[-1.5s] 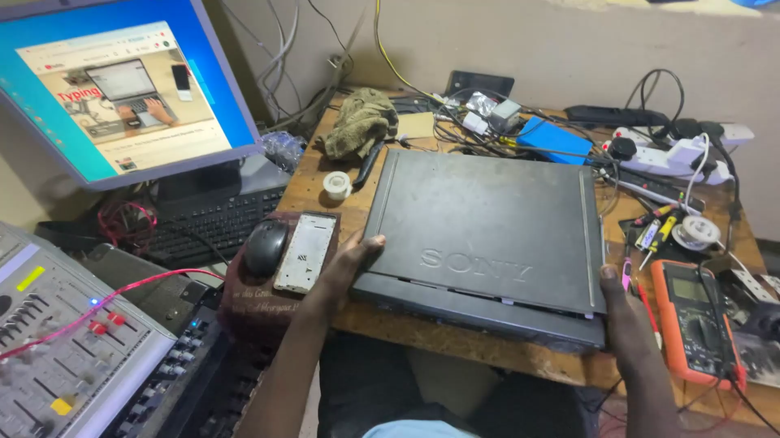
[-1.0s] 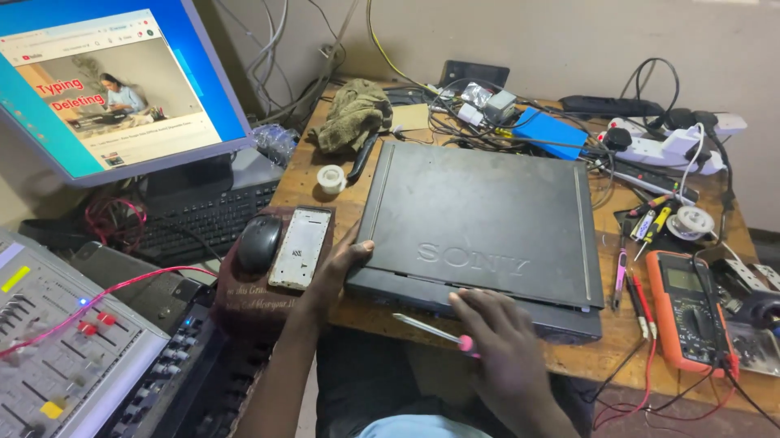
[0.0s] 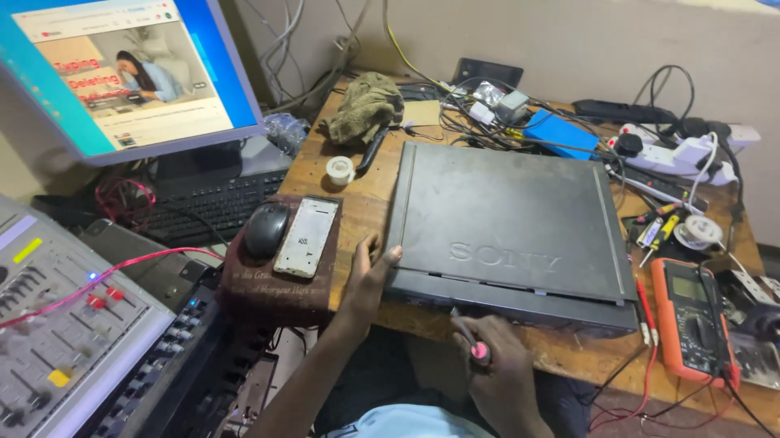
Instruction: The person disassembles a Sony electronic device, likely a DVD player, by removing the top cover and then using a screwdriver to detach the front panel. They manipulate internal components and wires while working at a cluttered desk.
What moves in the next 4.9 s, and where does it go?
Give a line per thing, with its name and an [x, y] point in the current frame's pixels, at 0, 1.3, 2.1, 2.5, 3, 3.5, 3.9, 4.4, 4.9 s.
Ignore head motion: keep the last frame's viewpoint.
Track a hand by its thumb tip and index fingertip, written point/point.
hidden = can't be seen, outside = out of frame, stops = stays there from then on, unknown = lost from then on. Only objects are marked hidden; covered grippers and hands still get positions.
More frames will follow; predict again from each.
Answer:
grey Sony metal top cover: [509, 220] [505, 217] [512, 207] [510, 211] [510, 208] [508, 197] [504, 196] stops
Sony player chassis with front panel: [508, 268] [508, 268] [508, 268] [508, 268] [504, 260] [509, 256] [505, 254] [514, 235] [514, 235]
pink-handled screwdriver: [473, 341] [415, 279] [478, 342] [458, 323] [456, 319] [451, 313] [454, 322] [649, 238] [622, 225]
left hand: [397, 248]/[377, 233] [385, 254]/[388, 256] [404, 232]/[414, 227] [403, 235]/[407, 236] [402, 228]/[394, 250] [401, 212]/[399, 237] [398, 205]/[381, 230] [403, 209]/[397, 224] [420, 212]/[388, 182]
right hand: [457, 335]/[453, 325] [446, 309]/[414, 266] [453, 314]/[455, 311] [463, 276]/[455, 279] [453, 282]/[452, 285] [445, 272]/[435, 280] [439, 275]/[416, 296] [617, 230]/[622, 230] [596, 216]/[596, 227]

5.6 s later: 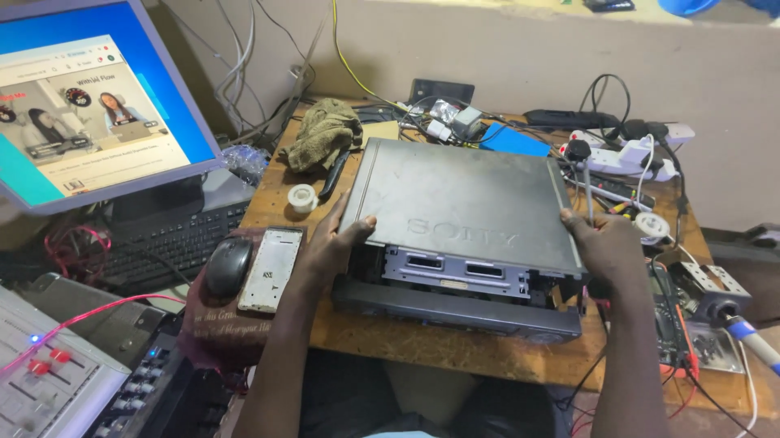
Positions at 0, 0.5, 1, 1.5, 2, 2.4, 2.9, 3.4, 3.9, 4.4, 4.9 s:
grey Sony metal top cover: [463, 204] [476, 159] [466, 178] [455, 179] [447, 167] [442, 168] [454, 155] [462, 131] [448, 155] [447, 185] [459, 184]
pink-handled screwdriver: [590, 213] [642, 171] [639, 240] [631, 266] [622, 262] [603, 252] [604, 243] [624, 217] [606, 256] [627, 262] [634, 258]
left hand: [372, 221]/[347, 189] [337, 154]/[339, 133] [314, 198]/[340, 172] [315, 212]/[336, 190] [299, 222]/[313, 205] [294, 214]/[315, 199] [283, 188]/[296, 183] [323, 188]/[320, 159] [264, 194]/[299, 170] [295, 216]/[309, 202] [308, 224]/[325, 197]
right hand: [563, 213]/[575, 248] [610, 174]/[615, 218] [635, 200]/[601, 184] [621, 241]/[608, 195] [611, 238]/[608, 185] [582, 233]/[592, 188] [591, 212]/[588, 207] [622, 180]/[616, 179] [583, 228]/[592, 221] [600, 251]/[591, 249] [597, 234]/[596, 221]

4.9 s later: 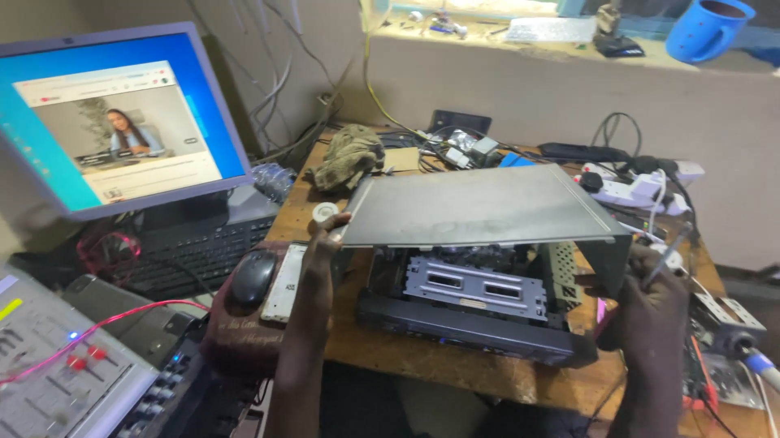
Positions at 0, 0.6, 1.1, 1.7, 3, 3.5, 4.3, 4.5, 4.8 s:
grey Sony metal top cover: [478, 207] [490, 165] [496, 123] [486, 102] [465, 116] stops
pink-handled screwdriver: [643, 282] [639, 252] [634, 184] [610, 118] [461, 144] [456, 151] [455, 141] [460, 160] [503, 207]
left hand: [335, 237]/[350, 214] [359, 175]/[369, 158] [403, 112]/[396, 109] [403, 82]/[388, 70] [384, 90]/[383, 103] [388, 96]/[380, 83] [450, 162]/[446, 150] [461, 204]/[453, 183] [488, 265]/[481, 232]
right hand: [608, 258]/[606, 247] [621, 235]/[610, 220] [614, 202]/[615, 166] [577, 112]/[583, 132] [464, 159]/[469, 146] [461, 172]/[467, 156] [455, 145]/[454, 142] [458, 163]/[455, 153] [468, 195]/[466, 188]

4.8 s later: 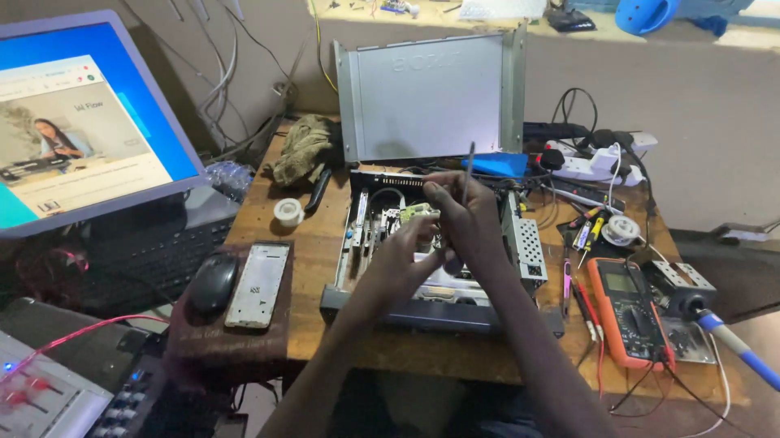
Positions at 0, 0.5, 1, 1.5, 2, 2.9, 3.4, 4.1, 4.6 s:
Sony player chassis with front panel: [441, 253] [441, 253] [441, 253] [441, 253] [441, 253] [439, 255] [445, 267] [443, 279] [433, 278]
pink-handled screwdriver: [466, 195] [487, 261] [559, 287] [548, 257] hidden hidden hidden [552, 331] hidden
left hand: [453, 256]/[445, 222] [478, 315]/[483, 282] [434, 291]/[432, 255] [432, 291]/[425, 260] [427, 293]/[428, 251] [376, 290]/[366, 285] [347, 272]/[348, 276] [309, 291]/[318, 284] [310, 258]/[310, 265]
right hand: [429, 185]/[428, 177] [474, 275]/[479, 240] [550, 269]/[553, 264] [537, 270]/[543, 269] [550, 281]/[550, 265] [529, 293]/[526, 290] [528, 312]/[523, 308] [547, 211]/[542, 204] [536, 229]/[543, 221]

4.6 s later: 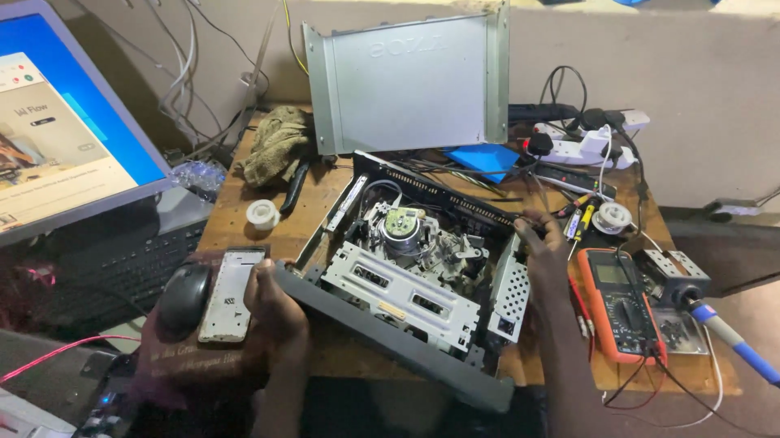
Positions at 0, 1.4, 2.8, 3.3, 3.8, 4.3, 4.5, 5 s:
Sony player chassis with front panel: [414, 274] [401, 273] [399, 268] [403, 269] [396, 266] [393, 275] stops
left hand: [280, 262]/[282, 268] [362, 287]/[296, 264] [340, 271]/[298, 226] [339, 274]/[290, 226] [413, 388]/[432, 350] [412, 390]/[429, 356] stops
right hand: [517, 220]/[526, 210] [481, 249]/[488, 243] [484, 271]/[488, 277] [484, 270]/[483, 266] [486, 278]/[480, 262] [478, 304]/[487, 270] [483, 345]/[499, 339] [494, 342]/[500, 352]

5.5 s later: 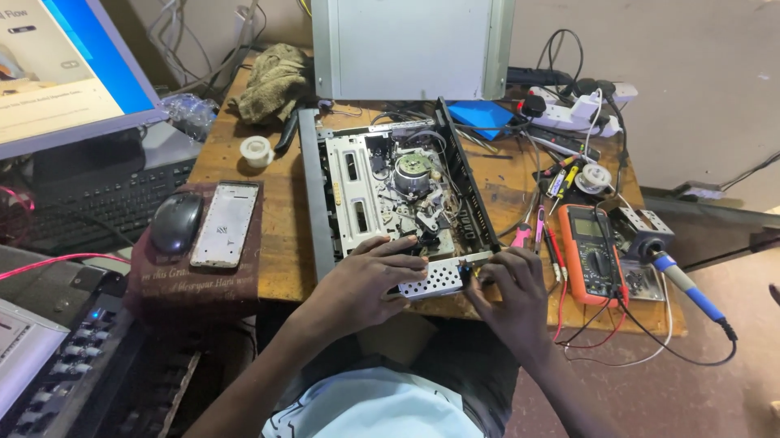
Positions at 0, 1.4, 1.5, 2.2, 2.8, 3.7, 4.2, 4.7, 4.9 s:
Sony player chassis with front panel: [396, 204] [395, 205] [398, 204] [402, 204] [402, 206] [399, 207] [404, 211] [398, 221] [398, 218]
left hand: [408, 307]/[423, 278] [461, 291]/[483, 256] [460, 288]/[482, 257] [451, 302]/[481, 261] [439, 288]/[478, 255] [411, 276]/[413, 219] [357, 246]/[311, 200] [381, 285]/[324, 240] [373, 260]/[344, 218]
right hand: [479, 274]/[482, 278] [483, 273]/[474, 294] [483, 271]/[473, 295] [487, 270]/[473, 290] [471, 278]/[469, 285] [465, 207]/[483, 212] [474, 201]/[479, 192] [451, 159]/[452, 137] [388, 188]/[414, 137]

